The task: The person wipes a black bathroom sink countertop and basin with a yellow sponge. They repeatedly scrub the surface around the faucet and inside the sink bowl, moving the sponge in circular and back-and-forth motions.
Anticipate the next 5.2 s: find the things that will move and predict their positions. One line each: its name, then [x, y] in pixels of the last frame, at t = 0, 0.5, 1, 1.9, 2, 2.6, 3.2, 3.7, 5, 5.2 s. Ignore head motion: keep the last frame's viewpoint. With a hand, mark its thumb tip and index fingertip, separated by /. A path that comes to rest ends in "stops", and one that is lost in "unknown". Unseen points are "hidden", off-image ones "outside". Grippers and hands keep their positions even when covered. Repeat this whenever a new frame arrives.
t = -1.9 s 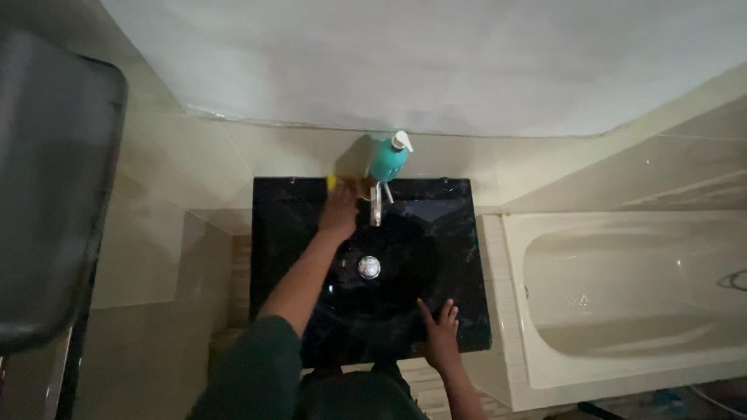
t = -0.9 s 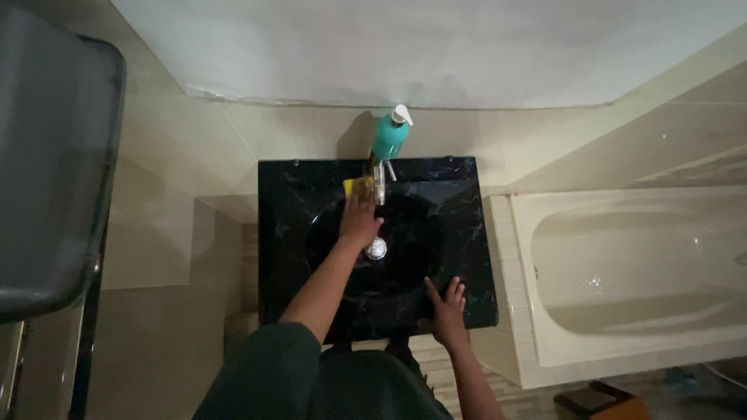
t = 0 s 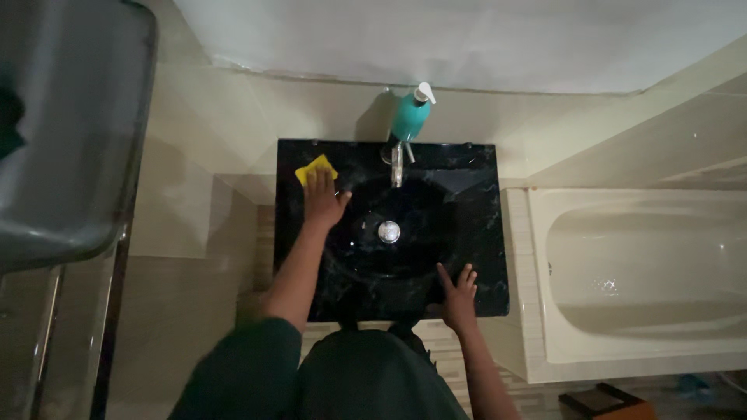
yellow sponge: [316, 174] [298, 184] [355, 157] [290, 148] [319, 155] [305, 176] [303, 229] [299, 272] [324, 286] [346, 283]
left hand: [350, 193]/[327, 167] [341, 209]/[307, 179] [390, 191]/[366, 155] [331, 167]/[297, 140] [356, 183]/[325, 150] [347, 203]/[314, 171] [345, 235]/[310, 219] [342, 267]/[303, 262] [377, 282]/[339, 273] [395, 281]/[353, 271]
right hand: [429, 306]/[440, 263] [430, 303]/[441, 261] [431, 306]/[440, 262] [434, 304]/[442, 260] [434, 305]/[443, 260] [433, 302]/[443, 260] [430, 296]/[439, 254] [445, 299]/[443, 256] [461, 293]/[454, 262] [462, 290]/[455, 262]

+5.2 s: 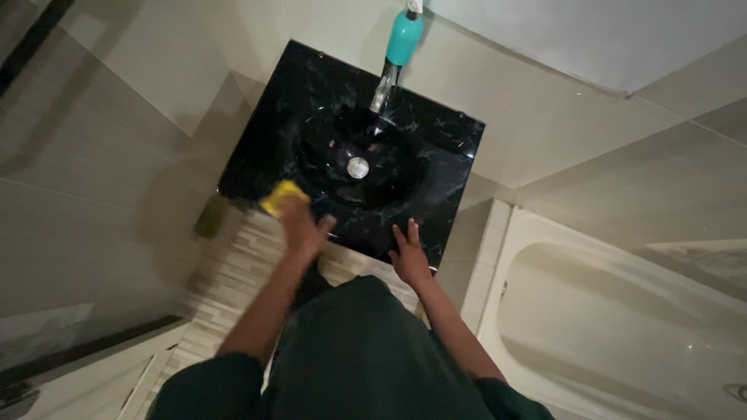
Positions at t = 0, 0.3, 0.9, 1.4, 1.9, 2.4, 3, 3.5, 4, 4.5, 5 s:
yellow sponge: [285, 199] [312, 206] [376, 224] [421, 212] [400, 234] [400, 258] [420, 244] [421, 218] [433, 236] [414, 200] [431, 120]
left hand: [332, 218]/[296, 193] [349, 240]/[321, 207] [388, 264]/[387, 227] [305, 223]/[298, 222] [285, 226]/[269, 185] [282, 233]/[270, 187] [282, 233]/[278, 188] [330, 238]/[322, 200] [359, 239]/[340, 198] [363, 236]/[343, 193] [367, 237]/[348, 195]
right hand: [392, 254]/[395, 225] [394, 254]/[396, 226] [403, 236]/[405, 215] [386, 227]/[413, 209] [364, 238]/[394, 226] [364, 265]/[395, 251] [386, 247]/[417, 236] [389, 230]/[416, 212] [401, 257]/[424, 232] [396, 238]/[407, 200] [401, 143]/[423, 118]

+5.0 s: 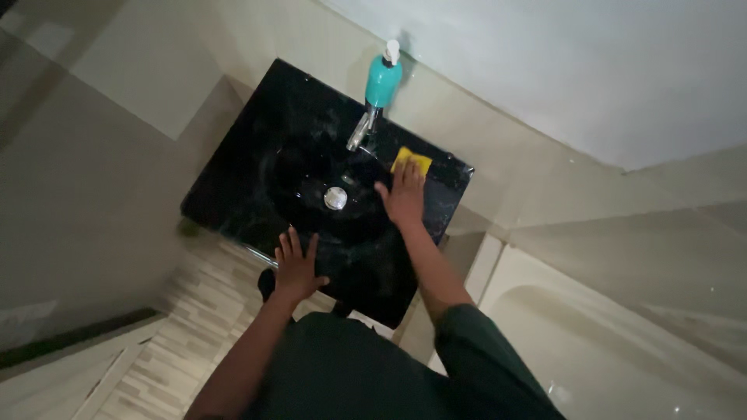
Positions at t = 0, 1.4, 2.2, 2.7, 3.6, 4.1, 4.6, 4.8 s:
yellow sponge: [411, 165] [407, 225] [274, 245] [231, 227] [287, 242] [286, 243] [274, 238] [318, 264]
left hand: [328, 281]/[314, 233] [326, 281]/[311, 235] [236, 241]/[225, 217] [204, 232]/[198, 235] outside outside [214, 251]/[218, 218] [211, 257]/[217, 227]
right hand: [377, 184]/[403, 161] [371, 246]/[394, 217] [260, 289]/[266, 247] [215, 264]/[220, 228] [251, 261]/[278, 238] [248, 260]/[275, 236] [251, 270]/[269, 241] [276, 265]/[302, 248]

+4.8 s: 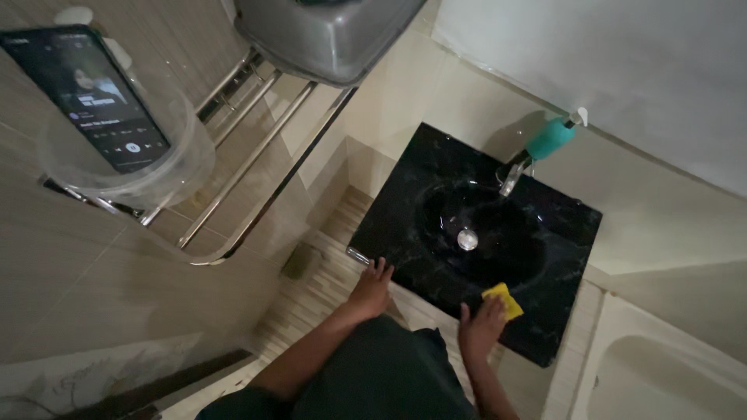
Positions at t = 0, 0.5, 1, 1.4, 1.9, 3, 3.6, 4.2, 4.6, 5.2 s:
yellow sponge: [502, 302] [489, 292] [442, 271] [491, 302] [513, 298] [510, 301] [455, 265] [446, 270] [507, 311] [483, 288]
left hand: [391, 291]/[393, 264] [391, 288]/[392, 263] [429, 294]/[433, 268] [466, 311]/[473, 288] [496, 319]/[511, 300] [500, 321]/[513, 300] [460, 290]/[463, 266] [455, 290]/[454, 275] [502, 308]/[502, 303] [481, 292]/[480, 287]
right hand: [455, 301]/[485, 287] [450, 301]/[474, 284] [424, 299]/[436, 274] [465, 324]/[486, 304] [522, 338]/[519, 322] [534, 335]/[528, 318] [543, 328]/[548, 326] [531, 327]/[534, 320] [531, 311]/[534, 313] [537, 307]/[541, 314]

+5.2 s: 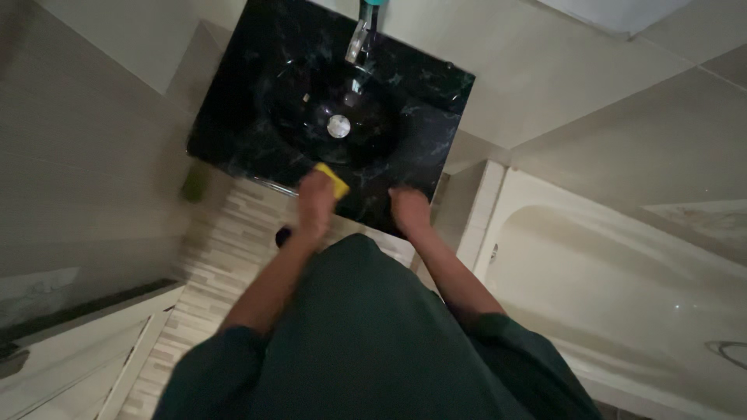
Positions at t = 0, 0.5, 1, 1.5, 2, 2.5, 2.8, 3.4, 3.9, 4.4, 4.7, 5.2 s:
yellow sponge: [329, 182] [261, 162] [320, 180] [283, 166] [286, 165] [369, 179] [272, 163] [334, 186] [274, 166] [247, 123] [249, 108] [220, 88]
left hand: [328, 187]/[327, 182] [268, 166]/[265, 162] [314, 182]/[311, 174] [287, 168]/[288, 163] [290, 161]/[290, 162] [367, 187]/[367, 173] [281, 165]/[275, 159] [334, 201]/[332, 180] [283, 179]/[277, 165] [251, 129]/[250, 121] [256, 121]/[253, 111] [229, 103]/[234, 94]
right hand: [391, 193]/[399, 199] [391, 192]/[396, 199] [391, 203]/[396, 196] [388, 188]/[394, 197] [393, 197]/[401, 199] [394, 208]/[402, 197] [398, 207]/[403, 200] [395, 212]/[401, 208] [386, 194]/[395, 203] [373, 188]/[384, 198] [367, 195]/[380, 206] [367, 203]/[382, 209]

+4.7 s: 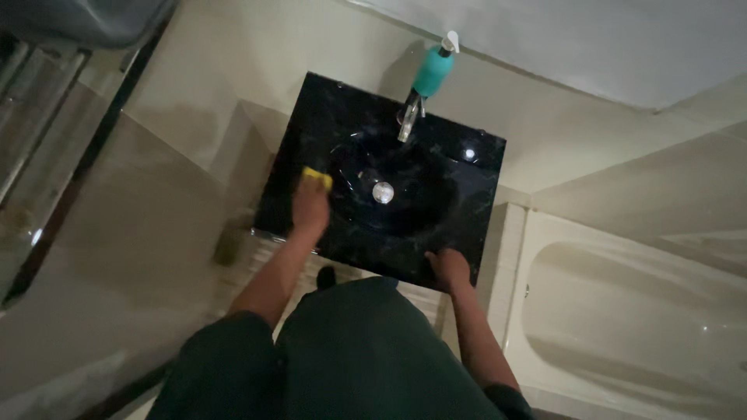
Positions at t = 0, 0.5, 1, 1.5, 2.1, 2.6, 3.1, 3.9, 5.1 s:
yellow sponge: [316, 181] [293, 167] [306, 193] [309, 168] [292, 138] [268, 207] [313, 145] [293, 190] [347, 231]
left hand: [323, 192]/[319, 182] [302, 180]/[305, 171] [321, 220]/[316, 196] [329, 202]/[320, 174] [319, 169]/[302, 138] [299, 238]/[281, 203] [337, 175]/[324, 144] [323, 226]/[310, 192] [376, 252]/[351, 227]
right hand: [427, 253]/[438, 261] [426, 259]/[439, 264] [426, 258]/[439, 266] [425, 255]/[438, 266] [425, 255]/[439, 252] [419, 267]/[431, 260] [424, 254]/[437, 255] [429, 253]/[442, 262] [436, 257]/[446, 261]

